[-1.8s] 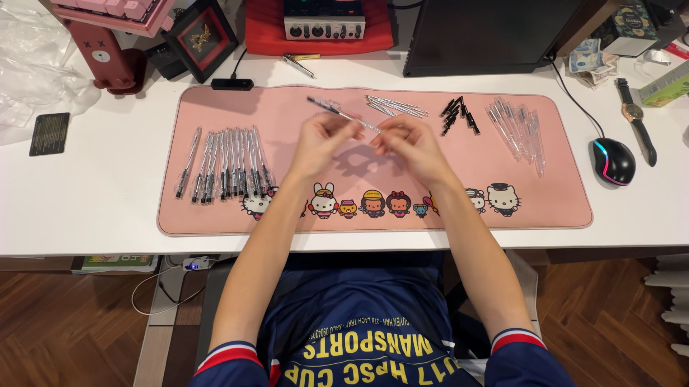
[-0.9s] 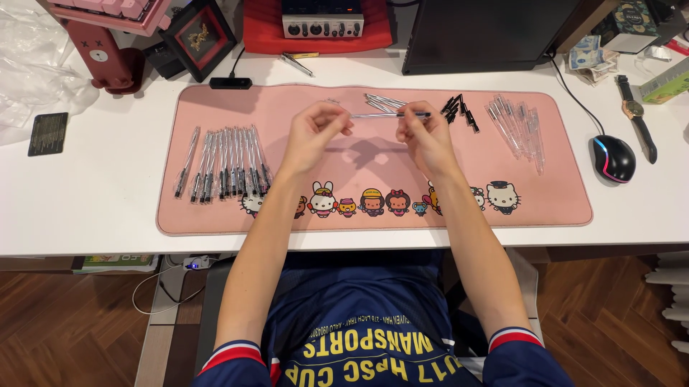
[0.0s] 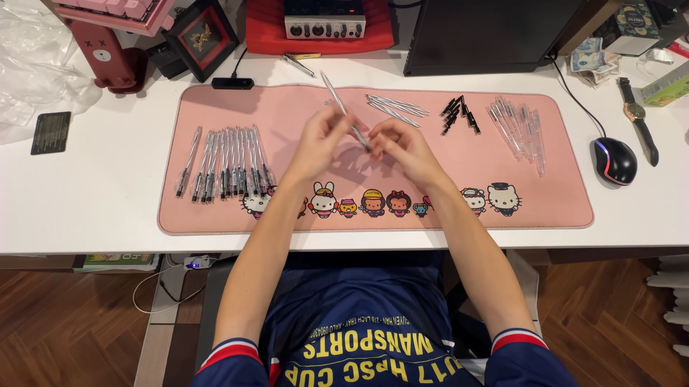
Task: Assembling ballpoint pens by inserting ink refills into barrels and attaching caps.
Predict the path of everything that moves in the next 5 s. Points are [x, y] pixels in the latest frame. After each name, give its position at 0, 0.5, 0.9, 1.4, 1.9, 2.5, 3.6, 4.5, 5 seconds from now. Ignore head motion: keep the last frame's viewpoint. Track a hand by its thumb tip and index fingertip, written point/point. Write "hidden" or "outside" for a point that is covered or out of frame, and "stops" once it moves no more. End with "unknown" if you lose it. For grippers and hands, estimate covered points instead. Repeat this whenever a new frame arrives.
assembled clear pen with black end: [346, 112] [195, 120] [186, 159] stops
clear pen barrel: hidden hidden [424, 123] hidden hidden hidden hidden [343, 111] [283, 76]
left hand: [356, 115]/[361, 117] [201, 129]/[193, 132] [181, 156]/[176, 163] [198, 138]/[186, 144] [387, 163]/[383, 160] [387, 176]/[383, 175] [375, 144]/[373, 141] [351, 115]/[352, 112] [284, 89]/[300, 91]
right hand: [377, 136]/[371, 133] [390, 124]/[382, 122] [390, 123]/[382, 128] [393, 121]/[384, 123] [384, 134]/[382, 128] [545, 140]/[551, 139] [486, 119]/[488, 113] [371, 138]/[369, 133] [377, 136]/[376, 128]

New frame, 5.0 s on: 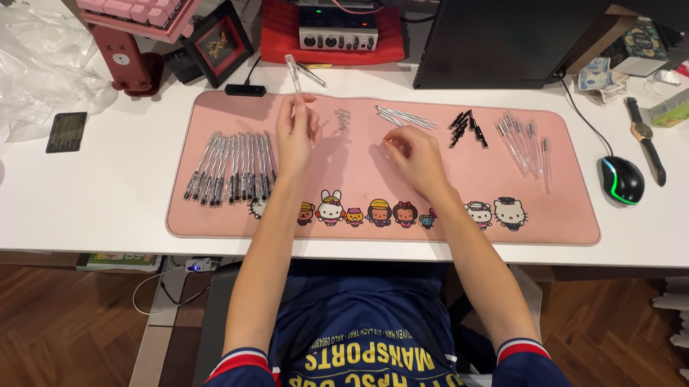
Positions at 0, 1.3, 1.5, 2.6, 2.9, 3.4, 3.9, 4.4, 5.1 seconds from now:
clear pen barrel: [296, 86] [328, 89] [348, 99] [367, 120] [367, 121] [362, 123] [358, 125] [373, 116] [372, 113]
tiny metal pen spring: hidden hidden [378, 106] [396, 120] [396, 120] hidden hidden hidden hidden
left hand: [297, 99]/[312, 101] [319, 108]/[331, 95] [337, 119]/[342, 101] [339, 116]/[340, 118] [340, 116]/[342, 118] [343, 117]/[342, 119] [345, 116]/[346, 123] [341, 116]/[340, 112] [337, 114]/[336, 111]
right hand: [386, 147]/[385, 139] [360, 120]/[358, 112] [382, 114]/[383, 108] [405, 117]/[400, 113] [402, 117]/[399, 113] [398, 120]/[385, 113] [391, 123]/[388, 117] [413, 111]/[407, 112] [412, 114]/[407, 107]

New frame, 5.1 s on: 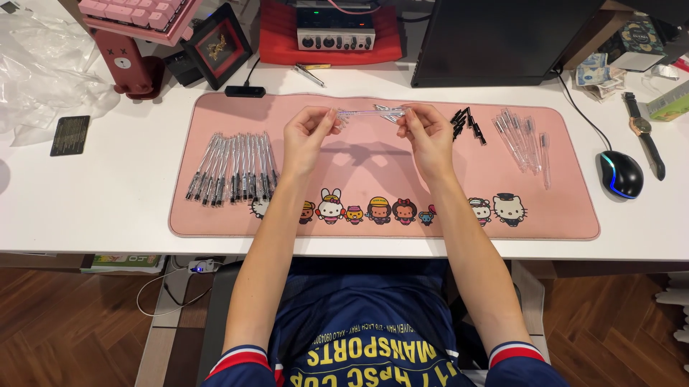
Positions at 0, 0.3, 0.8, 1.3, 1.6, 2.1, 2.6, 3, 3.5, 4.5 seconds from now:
clear pen barrel: [369, 112] [368, 111] [359, 115] [357, 114] [359, 115] [350, 123] [361, 112] [359, 114] [341, 112] [334, 108]
left hand: [335, 114]/[334, 111] [338, 115]/[335, 107] [345, 119]/[343, 109] [343, 119]/[340, 112] [346, 119]/[343, 114] [355, 127]/[354, 124] [339, 116]/[338, 112] [340, 118]/[338, 112] [339, 113]/[338, 109] [329, 108]/[330, 109]
right hand: [409, 112]/[405, 105] [409, 112]/[407, 103] [395, 122]/[392, 110] [399, 119]/[396, 109] [396, 123]/[394, 111] [380, 137]/[379, 124] [399, 122]/[398, 112] [398, 121]/[397, 113] [387, 129]/[387, 118] [414, 133]/[419, 131]

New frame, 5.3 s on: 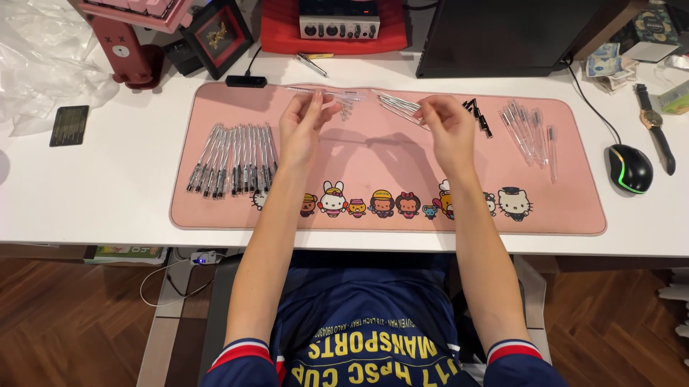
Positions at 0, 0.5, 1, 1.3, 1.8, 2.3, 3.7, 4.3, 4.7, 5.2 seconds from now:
clear pen barrel: [324, 92] [329, 95] [341, 102] [346, 104] [347, 105] [352, 107] [394, 133] [388, 129] [396, 126] [396, 122]
white ink refill: [401, 110] [400, 102] [393, 106] [388, 109] [386, 109] [381, 111] [396, 131] [389, 128] [397, 125] [397, 121]
left hand: [320, 94]/[321, 94] [324, 97]/[323, 94] [340, 105]/[339, 99] [345, 108]/[344, 100] [345, 110]/[345, 101] [349, 111]/[349, 102] [382, 160]/[386, 151] [379, 157]/[377, 147] stops
right hand: [423, 107]/[420, 102] [431, 102]/[426, 101] [425, 105]/[414, 101] [422, 109]/[413, 104] [420, 110]/[411, 106] [414, 112]/[402, 105] [420, 109]/[394, 118] [389, 124]/[385, 115] [401, 116]/[417, 91] [405, 114]/[420, 90]

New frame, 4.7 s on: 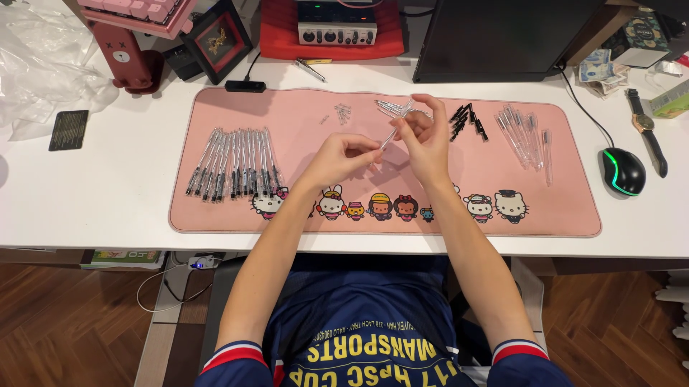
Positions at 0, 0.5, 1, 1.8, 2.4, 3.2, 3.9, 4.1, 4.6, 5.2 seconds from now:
clear pen barrel: [394, 129] [394, 125] [365, 90] [351, 77] [351, 77] [369, 93] [384, 116] [386, 118] [385, 120] [389, 125]
white ink refill: [395, 128] [395, 124] [365, 90] [351, 77] [351, 77] [368, 94] [380, 118] [383, 119] [382, 121] [383, 126]
black pen cap with clicker: hidden hidden hidden hidden [461, 128] [435, 113] [430, 109] [432, 110] [429, 113] [413, 121]
left hand: [381, 157]/[386, 149] [376, 156]/[381, 148] [359, 126]/[359, 118] [350, 117]/[350, 111] [350, 115]/[350, 110] [353, 120]/[356, 115] [354, 124]/[357, 120] [353, 124]/[357, 119] [354, 122]/[357, 117] [355, 128]/[358, 125]
right hand: [399, 119]/[415, 94] [403, 117]/[417, 94] [480, 100]/[497, 83] [448, 133]/[460, 126] [451, 135]/[465, 127] [438, 121]/[436, 115] [443, 110]/[445, 103] [445, 110]/[448, 103] [441, 112]/[441, 106] [426, 118]/[427, 113]

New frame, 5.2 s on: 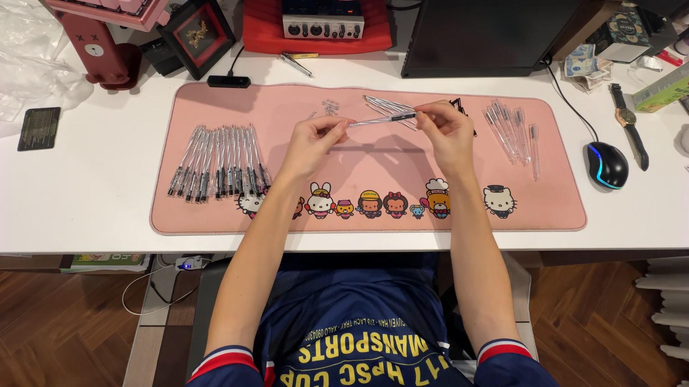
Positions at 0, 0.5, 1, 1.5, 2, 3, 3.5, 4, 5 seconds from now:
clear pen barrel: [379, 120] [378, 119] [380, 113] [380, 115] [386, 123] [392, 127] stops
white ink refill: [374, 121] [373, 120] [374, 115] [374, 117] [382, 125] [388, 129] stops
left hand: [344, 124]/[348, 120] [349, 125]/[351, 121] [345, 122]/[348, 117] [349, 127]/[352, 123] [361, 137]/[361, 130] [365, 146]/[367, 136] [366, 148]/[368, 138] [363, 145]/[363, 137] [368, 152]/[369, 139]
right hand: [417, 114]/[417, 108] [416, 111]/[413, 98] [425, 106]/[420, 88] [411, 115]/[414, 93] [415, 110]/[412, 100] [403, 115]/[413, 97] [406, 114]/[419, 86] [396, 122]/[413, 85] [403, 116]/[419, 91]

